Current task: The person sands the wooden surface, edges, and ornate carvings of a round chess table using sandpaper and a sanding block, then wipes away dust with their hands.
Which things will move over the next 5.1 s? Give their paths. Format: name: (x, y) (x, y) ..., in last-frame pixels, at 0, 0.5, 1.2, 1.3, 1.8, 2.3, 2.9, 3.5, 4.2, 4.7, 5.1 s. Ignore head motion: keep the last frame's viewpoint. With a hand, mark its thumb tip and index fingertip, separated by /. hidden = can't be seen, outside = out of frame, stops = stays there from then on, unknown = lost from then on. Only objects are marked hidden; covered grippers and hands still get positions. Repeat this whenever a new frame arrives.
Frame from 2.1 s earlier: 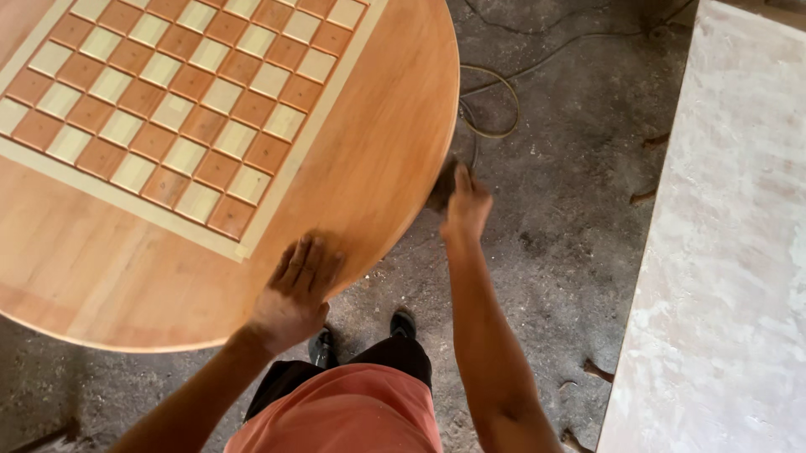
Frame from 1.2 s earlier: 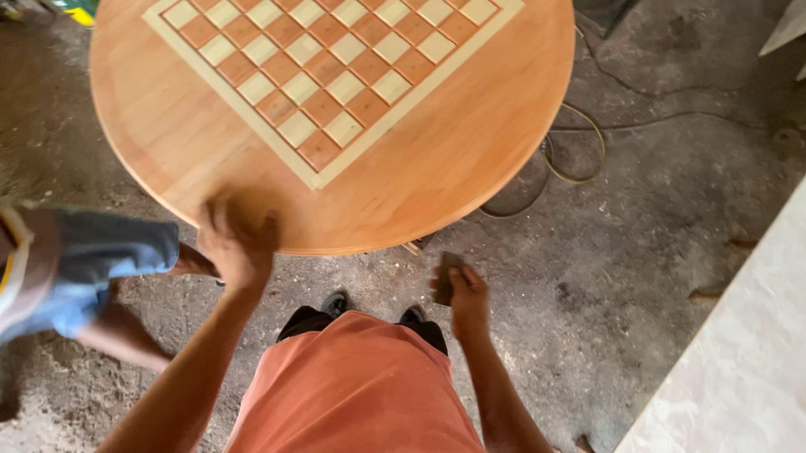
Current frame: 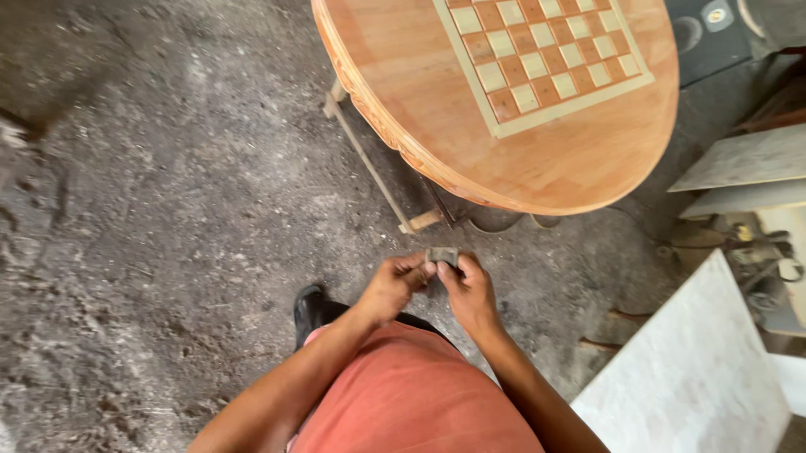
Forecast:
folded sandpaper: (442, 258) (500, 221) (521, 201) (519, 205) (534, 214) (522, 209) (490, 180) (528, 207) (473, 178) (525, 198) (513, 210)
left hand: (432, 267)/(444, 262) (434, 220)/(429, 210) (419, 159)/(436, 152) (420, 157)/(438, 151) (424, 153)/(439, 141) (435, 157)/(437, 141) (479, 188)/(470, 173) (464, 184)/(465, 172) (420, 160)/(439, 150) stops
right hand: (441, 266)/(442, 261) (496, 220)/(495, 214) (516, 201)/(518, 190) (514, 205)/(515, 198) (513, 203)/(517, 203) (505, 201)/(512, 201) (482, 183)/(491, 184) (516, 205)/(526, 205) (471, 178)/(478, 177) (529, 196)/(531, 188) (520, 207)/(517, 195)

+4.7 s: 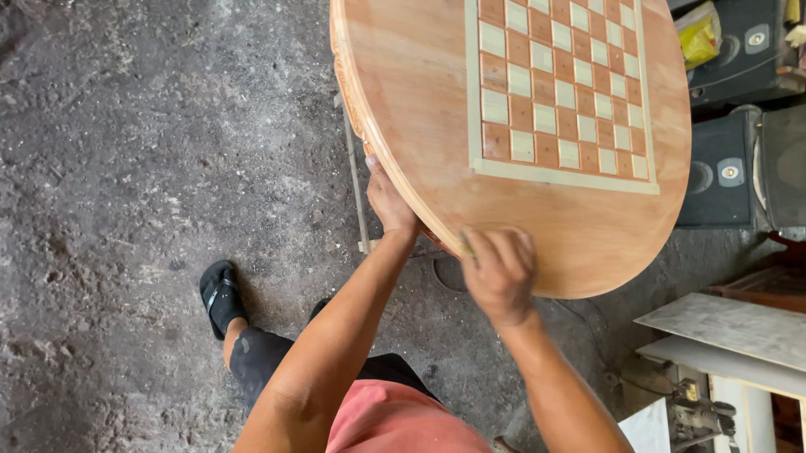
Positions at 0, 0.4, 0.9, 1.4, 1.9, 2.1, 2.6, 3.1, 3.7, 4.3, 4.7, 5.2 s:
folded sandpaper: (466, 243) (446, 250) (420, 221) (353, 105) (354, 90) (380, 130) (371, 148) (328, 49) outside outside outside outside
left hand: (369, 156)/(402, 157) (367, 156)/(399, 157) (366, 155)/(398, 157) (381, 173)/(401, 163) (372, 155)/(397, 156) (347, 114)/(372, 124) (352, 76)/(367, 103) (357, 83)/(371, 101) (338, 75)/(332, 85) outside outside outside
right hand: (471, 243)/(476, 234) (455, 251)/(456, 234) (429, 224)/(431, 209) (355, 114)/(360, 111) (364, 104)/(362, 88) (372, 121)/(368, 108) (371, 133)/(368, 121) (333, 48)/(336, 36) outside outside outside outside

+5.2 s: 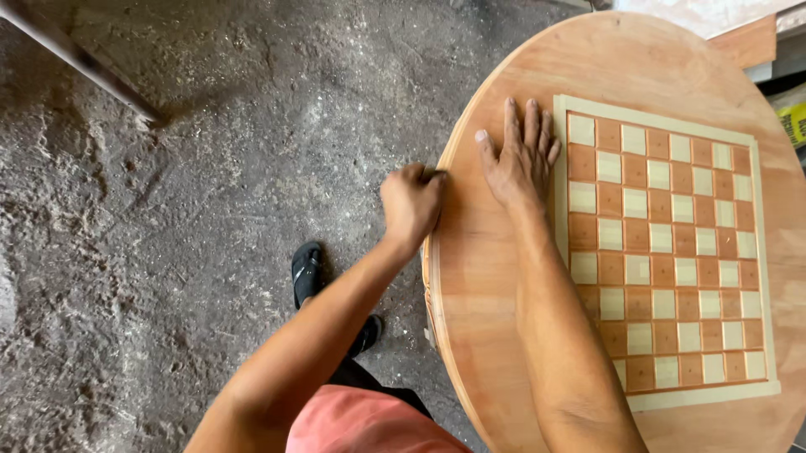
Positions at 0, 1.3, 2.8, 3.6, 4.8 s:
folded sandpaper: (432, 177) (423, 184) (477, 70) (492, 54) (524, 34)
left hand: (439, 175)/(434, 178) (431, 184)/(427, 192) (488, 68)/(477, 78) (509, 50)/(502, 55) (546, 28)/(535, 37)
right hand: (480, 134)/(514, 97) (479, 136)/(511, 99) (483, 128)/(514, 85) (482, 125)/(515, 83) (490, 118)/(523, 83)

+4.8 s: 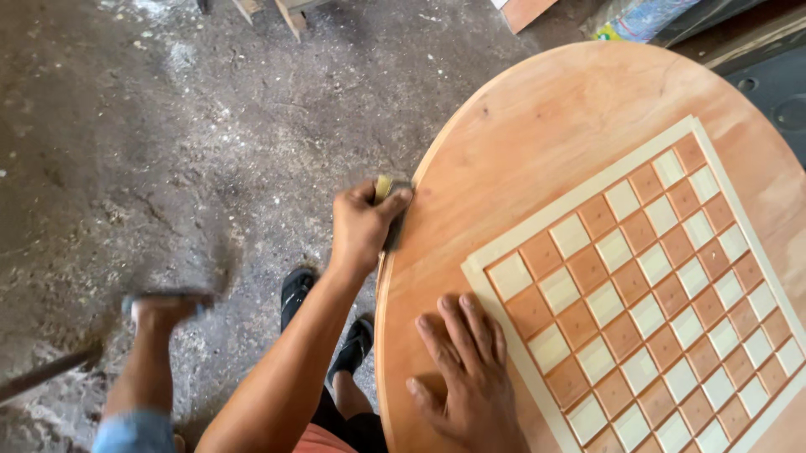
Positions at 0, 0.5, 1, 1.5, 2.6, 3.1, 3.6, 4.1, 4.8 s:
folded sandpaper: (393, 196) (415, 150) (475, 77) (348, 133) (234, 349) (393, 210) (409, 157) (385, 273) (357, 411)
left hand: (413, 181)/(407, 189) (434, 140)/(431, 148) (478, 90)/(472, 93) (360, 156)/(355, 154) (167, 169)/(311, 174) (478, 123)/(468, 127) (483, 131)/(486, 131) (475, 130)/(483, 130) (365, 327)/(444, 364)
right hand: (412, 377)/(425, 315) (408, 365)/(423, 316) (429, 349)/(432, 325) (405, 275)/(426, 250) (229, 341)/(250, 347) (390, 207)/(393, 215) (399, 173)/(408, 167) (380, 230)/(383, 220) (357, 437)/(362, 413)

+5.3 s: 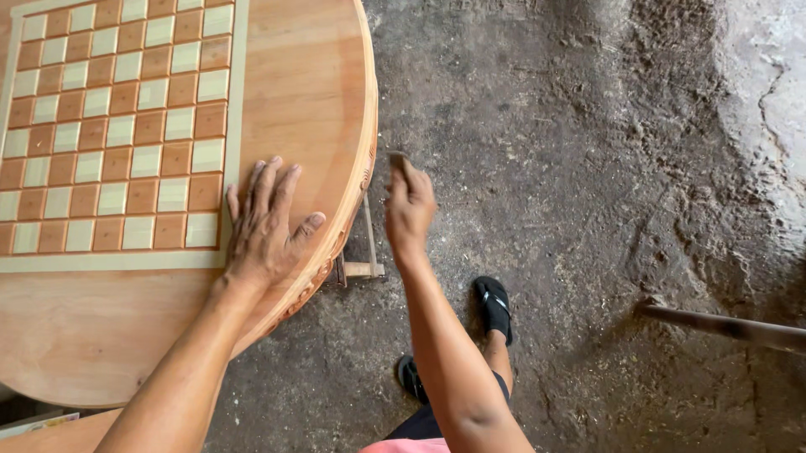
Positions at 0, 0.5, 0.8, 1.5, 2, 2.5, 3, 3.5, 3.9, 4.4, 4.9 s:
folded sandpaper: (398, 165) (417, 240) (442, 210) (407, 52) (375, 79) (383, 94) (388, 131) (392, 117) (390, 124) (391, 210) (536, 124)
left hand: (320, 217)/(293, 165) (405, 266)/(378, 239) (423, 199)/(430, 207) (365, 205)/(318, 138) (357, 211)/(325, 150) (354, 209)/(325, 149) (353, 209)/(322, 149) (359, 207)/(326, 153) (362, 209)/(328, 155) (355, 205)/(323, 148) (474, 173)/(445, 158)
right hand: (393, 181)/(386, 173) (422, 247)/(421, 222) (460, 202)/(457, 169) (403, 64)/(399, 54) (377, 98)/(374, 70) (386, 103)/(381, 88) (386, 130)/(376, 138) (396, 107)/(375, 110) (395, 124)/(381, 119) (410, 192)/(395, 186) (527, 110)/(541, 139)

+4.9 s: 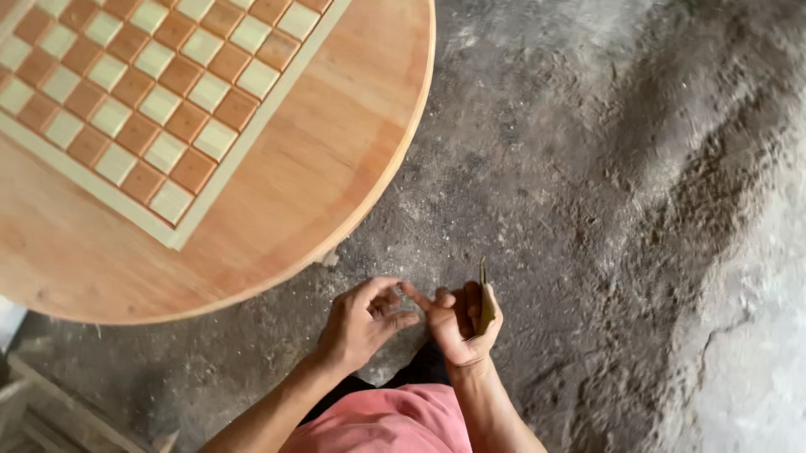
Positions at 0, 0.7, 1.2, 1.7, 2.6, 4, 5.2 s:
folded sandpaper: (485, 302) (465, 272) (389, 216) (387, 232) (382, 194) (353, 222) (400, 243)
left hand: (409, 315)/(397, 285) (381, 278)/(384, 276) (350, 283)/(327, 273) (353, 281)/(346, 261) (348, 245)/(299, 244) (348, 245)/(299, 242) (348, 252)/(338, 232)
right hand: (486, 286)/(480, 318) (447, 256)/(456, 277) (403, 213)/(391, 213) (398, 229)/(386, 225) (387, 201)/(370, 180) (372, 206)/(354, 190) (410, 241)/(400, 239)

